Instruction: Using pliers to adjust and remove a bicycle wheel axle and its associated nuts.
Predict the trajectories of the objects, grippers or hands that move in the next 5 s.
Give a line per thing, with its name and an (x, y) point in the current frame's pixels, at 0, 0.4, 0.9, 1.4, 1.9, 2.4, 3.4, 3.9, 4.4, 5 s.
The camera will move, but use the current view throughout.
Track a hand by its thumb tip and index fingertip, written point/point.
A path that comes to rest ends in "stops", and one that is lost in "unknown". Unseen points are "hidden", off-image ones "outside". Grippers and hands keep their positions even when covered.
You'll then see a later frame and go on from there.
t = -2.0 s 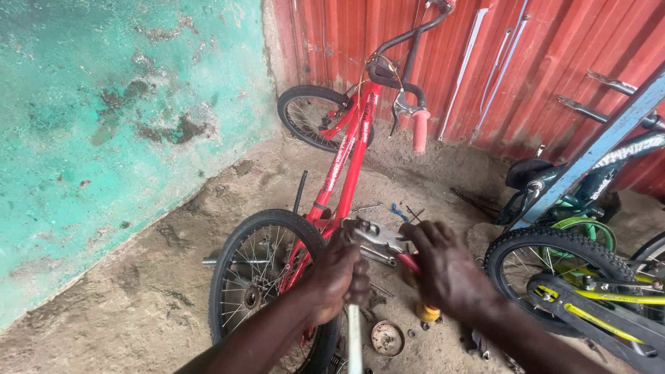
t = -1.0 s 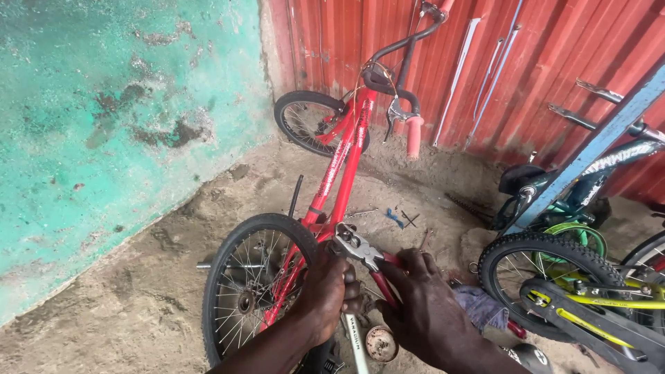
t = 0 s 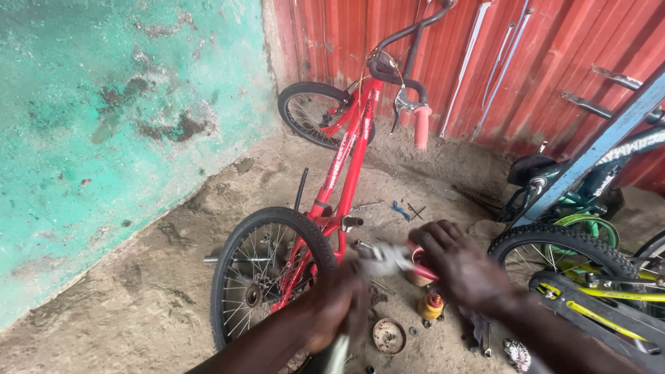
red-handled pliers: (399, 260) (397, 312) (424, 230) (382, 256) (376, 253) (396, 260) (392, 265) (382, 255) (359, 277) (368, 324)
silver combination spanner: (342, 343) outside (323, 337) (347, 315) (363, 312) (309, 328) (317, 335) (332, 331) (347, 347) outside
threaded steel axle: (364, 255) (378, 339) (368, 270) (345, 236) (317, 257) (361, 267) (361, 264) (349, 252) (328, 265) (338, 309)
dark flanged axle nut: hidden (379, 340) (370, 268) hidden hidden hidden hidden hidden hidden hidden
left hand: (355, 270)/(366, 252) (363, 365)/(374, 357) (367, 290)/(369, 281) (352, 263)/(350, 246) (355, 265)/(345, 246) (353, 294)/(368, 273) (356, 292)/(364, 283) (347, 283)/(351, 267) (332, 295)/(330, 283) (351, 340)/(342, 325)
right hand: (409, 274)/(407, 249) (420, 285)/(388, 255) (427, 258)/(420, 249) (403, 288)/(400, 258) (381, 293)/(389, 269) (416, 258)/(418, 249) (419, 276)/(412, 263) (398, 276)/(399, 259) (384, 316)/(376, 284) (390, 363)/(384, 330)

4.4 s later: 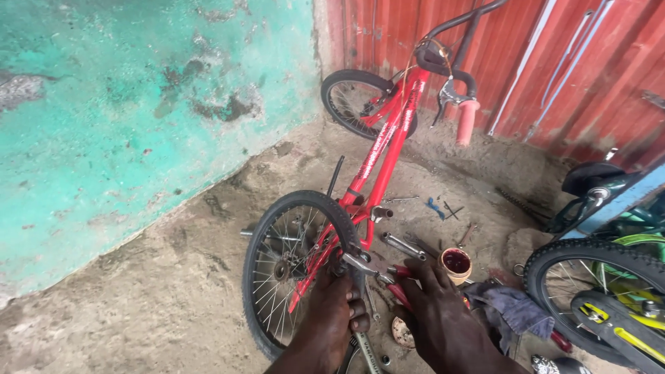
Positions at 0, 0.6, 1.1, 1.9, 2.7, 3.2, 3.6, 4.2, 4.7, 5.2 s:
red-handled pliers: (378, 270) (384, 318) (387, 313) (386, 323) (386, 329) (419, 324) (405, 354) (428, 334) (436, 342) (452, 330)
silver combination spanner: (359, 337) outside outside outside outside outside outside outside outside outside
threaded steel axle: (348, 255) (355, 299) (356, 305) (358, 308) (357, 313) (395, 340) (376, 335) (393, 342) (405, 361) (422, 335)
dark flanged axle nut: hidden hidden (357, 305) (359, 308) (358, 312) (397, 340) (377, 334) (395, 341) (408, 356) (423, 335)
left hand: (350, 284)/(349, 272) (365, 331)/(357, 315) (361, 328)/(364, 315) (367, 334)/(357, 319) (363, 337)/(357, 324) (389, 373)/(395, 352) (385, 358)/(378, 347) (397, 370)/(400, 346) outside/(404, 371) (408, 342)/(423, 341)
right hand: (400, 312)/(395, 280) (402, 359)/(399, 327) (405, 334)/(397, 316) (411, 354)/(399, 326) (403, 358)/(397, 334) (451, 327)/(418, 304) outside/(422, 357) (447, 348)/(431, 327) (464, 344)/(438, 324) (474, 345)/(459, 320)

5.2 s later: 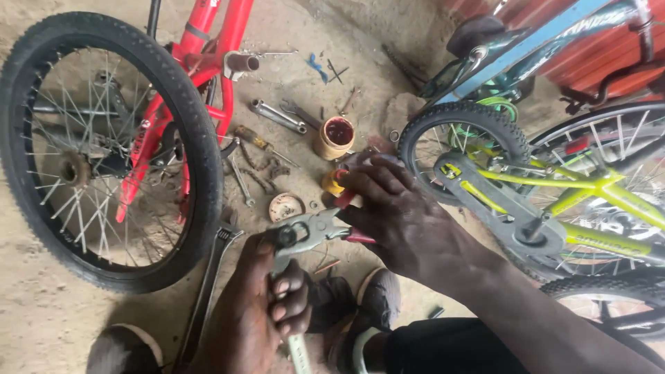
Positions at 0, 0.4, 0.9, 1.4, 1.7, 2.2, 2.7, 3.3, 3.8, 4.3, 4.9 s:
red-handled pliers: (325, 225) (362, 219) (395, 217) (402, 232) (391, 215) (399, 226) (369, 225) (346, 238) (374, 217) (324, 283) (324, 283)
silver combination spanner: (295, 338) (345, 316) (357, 322) (350, 338) (368, 310) (346, 333) (350, 307) (329, 314) (300, 325) (290, 352) (277, 257)
threaded steel axle: (285, 236) (329, 229) (359, 231) (371, 247) (363, 221) (374, 243) (337, 219) (315, 220) (299, 230) (261, 249) (236, 243)
dark flanged axle nut: (286, 236) (330, 228) (363, 229) (372, 246) (361, 221) (373, 243) (336, 219) (316, 220) (301, 227) (310, 244) (324, 252)
left hand: (265, 248)/(286, 242) (317, 238)/(329, 237) (349, 237)/(363, 235) (359, 257)/(366, 254) (349, 226)/(371, 220) (360, 246)/(367, 252) (326, 229)/(344, 224) (294, 229)/(317, 224) (282, 227)/(301, 245) (279, 244)/(305, 249) (298, 265)/(286, 231)
right hand: (351, 241)/(335, 212) (388, 229)/(380, 214) (415, 219)/(399, 201) (417, 227)/(412, 220) (410, 220)/(402, 208) (417, 217)/(404, 202) (390, 236)/(387, 226) (361, 263)/(362, 248) (384, 231)/(375, 214) (343, 233)/(347, 256) (329, 281)/(318, 247)

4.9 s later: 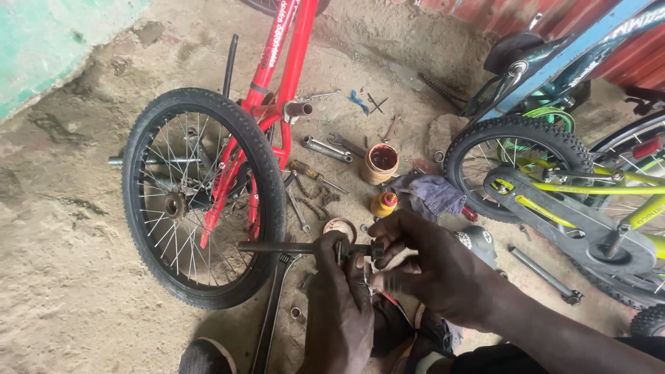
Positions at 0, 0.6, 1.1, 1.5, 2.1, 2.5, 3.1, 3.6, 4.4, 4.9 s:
silver combination spanner: (341, 258) (353, 253) (351, 249) (350, 248) (351, 248) (353, 250) (366, 255) (376, 347) (379, 352) (370, 357)
threaded steel axle: (310, 248) (310, 243) (304, 240) (298, 239) (297, 240) (301, 241) (308, 243) (328, 230) (329, 231) (321, 232)
dark flanged axle nut: (377, 250) (389, 248) (390, 242) (390, 237) (390, 239) (403, 241) (406, 244) (410, 225) (403, 233) (393, 233)
left hand: (358, 263)/(346, 237) (368, 261)/(350, 227) (367, 255)/(349, 225) (365, 255)/(344, 223) (364, 253)/(348, 221) (373, 252)/(356, 220) (386, 256)/(365, 221) (364, 239)/(363, 219) (365, 240)/(368, 222) (359, 243)/(360, 225)
right hand: (384, 272)/(372, 247) (397, 236)/(382, 249) (393, 248)/(387, 244) (383, 254)/(372, 238) (393, 239)/(375, 221) (400, 261)/(385, 236) (404, 239)/(401, 241) (415, 246)/(410, 209) (405, 256)/(399, 213) (395, 254)/(389, 228)

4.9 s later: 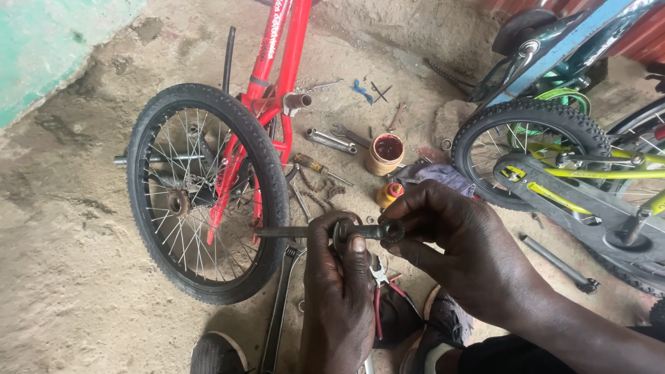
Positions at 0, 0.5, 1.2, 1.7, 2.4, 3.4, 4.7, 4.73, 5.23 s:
silver combination spanner: (368, 362) (344, 256) (345, 253) (350, 254) (347, 254) (361, 251) (368, 237) (369, 237) (346, 315)
threaded steel axle: (317, 232) (304, 233) (302, 236) (305, 236) (302, 236) (310, 232) (341, 215) (342, 215) (323, 226)
dark flanged axle nut: (392, 232) (391, 236) (389, 237) (389, 239) (386, 239) (391, 244) hidden hidden (414, 227)
left hand: (357, 242)/(358, 223) (363, 247)/(350, 222) (365, 249)/(349, 223) (370, 253)/(354, 224) (367, 252)/(352, 223) (382, 253)/(367, 220) (372, 253)/(375, 214) (373, 254)/(376, 215) (335, 249)/(331, 219)
right hand: (395, 254)/(388, 226) (391, 256)/(389, 234) (392, 247)/(386, 247) (397, 244)/(383, 231) (394, 237)/(390, 262) (393, 230)/(389, 270) (402, 230)/(403, 278) (402, 230)/(404, 278) (408, 243)/(399, 224)

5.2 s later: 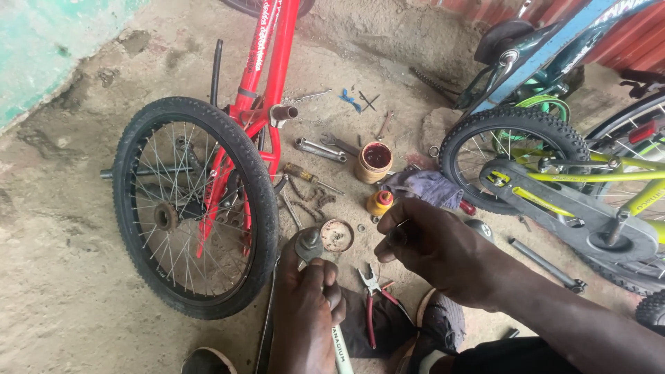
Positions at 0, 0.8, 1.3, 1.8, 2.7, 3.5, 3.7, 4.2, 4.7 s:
silver combination spanner: (335, 327) (301, 358) (305, 365) (290, 328) (289, 326) (273, 329) outside outside (306, 347)
threaded steel axle: (310, 239) (277, 296) (282, 292) (294, 249) (285, 244) (283, 217) (289, 225) (311, 238) (306, 240)
dark flanged axle nut: (399, 237) hidden hidden (358, 257) hidden hidden hidden hidden hidden
large adjustable wrench: (268, 312) (268, 312) (268, 312) (278, 293) (293, 263) hidden hidden hidden hidden
left hand: (323, 261)/(318, 232) (287, 306)/(284, 289) (295, 312)/(286, 288) (291, 272)/(298, 243) (285, 258)/(295, 240) (275, 252)/(283, 212) (270, 255)/(284, 214) (291, 271)/(316, 220) (290, 277)/(304, 219)
right hand: (393, 253)/(384, 235) (372, 268)/(374, 254) (364, 259)/(363, 251) (309, 292)/(306, 285) (330, 276)/(327, 272) (332, 275)/(325, 297) (330, 281)/(323, 309) (333, 278)/(325, 307) (333, 280)/(332, 310)

